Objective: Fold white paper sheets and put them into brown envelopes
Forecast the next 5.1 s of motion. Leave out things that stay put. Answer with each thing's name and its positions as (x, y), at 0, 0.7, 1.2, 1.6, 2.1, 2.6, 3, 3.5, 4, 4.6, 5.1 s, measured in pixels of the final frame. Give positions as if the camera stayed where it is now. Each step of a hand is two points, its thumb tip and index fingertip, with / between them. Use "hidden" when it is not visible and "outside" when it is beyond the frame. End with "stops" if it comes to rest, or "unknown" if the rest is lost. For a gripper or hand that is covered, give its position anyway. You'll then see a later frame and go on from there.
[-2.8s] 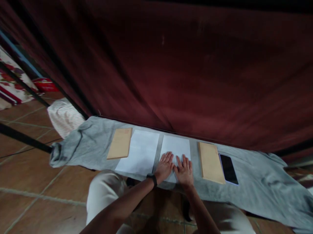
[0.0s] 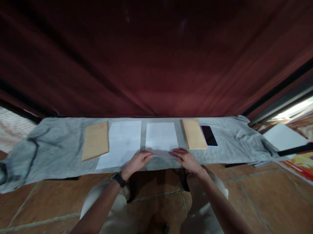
white paper sheet: (161, 140) (163, 138) (161, 135) (161, 135) (161, 133) (162, 133) stops
left hand: (151, 156)/(154, 157) (149, 141)/(147, 145) (148, 138)/(147, 140) (148, 134)/(147, 136) (149, 131)/(147, 132) (149, 129)/(147, 129) (150, 128)/(148, 129) (150, 129)/(148, 127) (164, 136)/(163, 130) (158, 137)/(155, 130) (158, 138)/(156, 131)
right hand: (177, 158)/(171, 153) (176, 138)/(177, 143) (175, 137)/(176, 139) (175, 133)/(177, 134) (171, 132)/(171, 126) (166, 135)/(166, 131) (165, 136)/(165, 130) (161, 139)/(161, 132) (165, 139)/(162, 132) (171, 139)/(173, 132) (162, 136)/(162, 130)

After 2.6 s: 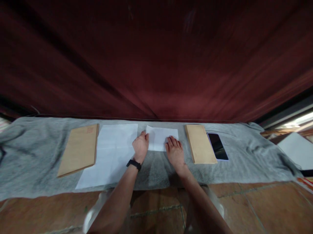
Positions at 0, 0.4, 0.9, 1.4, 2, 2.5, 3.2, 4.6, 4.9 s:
white paper sheet: (162, 139) (162, 139) (162, 138) (161, 136) (162, 139) (163, 138) (162, 138) (160, 145) (159, 146)
left hand: (147, 135)/(145, 136) (148, 135)/(146, 135) (148, 135)/(146, 133) (164, 146)/(164, 138) (157, 147)/(154, 137) (157, 147)/(155, 138) (147, 141)/(142, 131) (145, 143)/(142, 134) (150, 146)/(150, 135)
right hand: (167, 145)/(167, 139) (166, 145)/(166, 138) (161, 148)/(162, 140) (165, 149)/(163, 140) (173, 149)/(175, 140) (162, 145)/(163, 137) (171, 144)/(174, 136) (163, 150)/(164, 140) (162, 150)/(163, 141)

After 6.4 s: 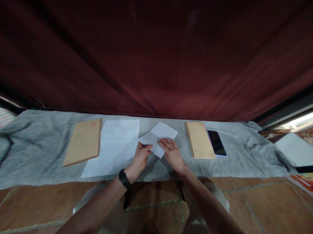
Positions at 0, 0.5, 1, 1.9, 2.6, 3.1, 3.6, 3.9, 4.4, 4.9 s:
white paper sheet: (158, 138) (161, 146) (164, 145) (164, 145) (164, 142) (163, 140) stops
left hand: (153, 145)/(149, 140) (151, 147)/(156, 143) (153, 158)/(159, 153) (156, 160)/(155, 158) (154, 145)/(152, 149) (155, 141)/(152, 144) (154, 136)/(151, 138) (154, 135)/(151, 137) stops
right hand: (166, 151)/(158, 142) (174, 159)/(163, 155) (178, 158)/(170, 154) (176, 158)/(171, 155) (177, 147)/(176, 150) (176, 143)/(176, 146) (176, 139)/(177, 142) (176, 138)/(178, 140) (166, 141)/(166, 136) (165, 143)/(166, 135)

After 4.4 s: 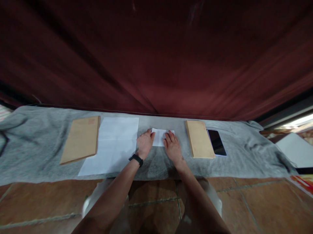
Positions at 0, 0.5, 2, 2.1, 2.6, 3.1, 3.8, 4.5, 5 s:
white paper sheet: (162, 138) (162, 138) (164, 138) (164, 137) (166, 137) (165, 142) (164, 144) stops
left hand: (153, 133)/(150, 134) (153, 133)/(150, 134) (162, 143)/(157, 132) (161, 141)/(156, 130) (154, 142)/(161, 137) (158, 153)/(163, 145) (161, 154)/(162, 140) (161, 154)/(161, 143) (160, 155)/(159, 143)
right hand: (165, 140)/(166, 134) (164, 142)/(166, 133) (173, 136)/(172, 135) (172, 134)/(171, 135) (176, 139)/(173, 139) (169, 155)/(163, 146) (168, 146)/(170, 137) (169, 147)/(171, 138) (174, 141)/(171, 136)

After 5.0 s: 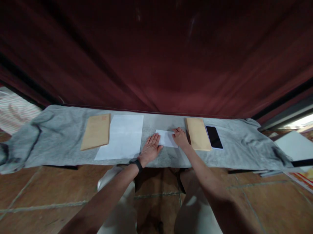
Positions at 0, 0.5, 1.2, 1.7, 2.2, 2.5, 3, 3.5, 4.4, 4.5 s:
white paper sheet: (167, 138) (167, 127) (163, 134) (163, 135) (163, 135) (163, 133) (166, 123) (166, 128) (162, 135) (162, 135)
left hand: (161, 147)/(160, 137) (157, 129)/(158, 129) (158, 138)/(159, 135) (158, 138)/(157, 135) (158, 139)/(157, 135) (159, 137)/(158, 137) (156, 124)/(155, 124) (158, 128)/(157, 129) (154, 134)/(154, 129) (154, 133)/(154, 129)
right hand: (174, 135)/(172, 132) (173, 133)/(174, 135) (162, 137)/(161, 130) (165, 132)/(164, 126) (159, 134)/(158, 128) (161, 131)/(161, 125) (169, 129)/(166, 125) (173, 128)/(173, 127) (163, 137)/(162, 131) (163, 138)/(162, 131)

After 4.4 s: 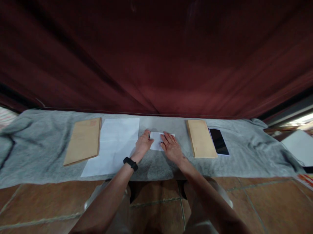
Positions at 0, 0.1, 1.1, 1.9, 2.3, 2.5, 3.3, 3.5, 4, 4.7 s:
white paper sheet: (161, 141) (161, 141) (165, 142) (164, 138) (162, 136) (162, 133) (168, 130) (169, 131) (171, 134) (168, 131)
left hand: (152, 140)/(151, 134) (152, 140)/(152, 134) (161, 143)/(158, 133) (154, 136)/(151, 126) (154, 132)/(151, 133) (162, 140)/(160, 138) (163, 141)/(158, 142) (163, 141)/(159, 142) (163, 147)/(162, 142) (158, 133)/(162, 133)
right hand: (162, 144)/(161, 136) (162, 144)/(161, 136) (172, 139)/(171, 132) (174, 137)/(175, 138) (173, 136)/(174, 137) (173, 135)/(174, 137) (174, 133)/(174, 135) (174, 133)/(174, 134) (175, 132)/(171, 133) (173, 133)/(174, 134)

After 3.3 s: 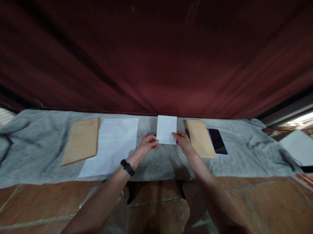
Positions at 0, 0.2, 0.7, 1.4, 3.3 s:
left hand: (161, 141)/(157, 142) (161, 141)/(157, 142) (161, 147)/(161, 142) (156, 133)/(161, 133) (165, 141)/(164, 142)

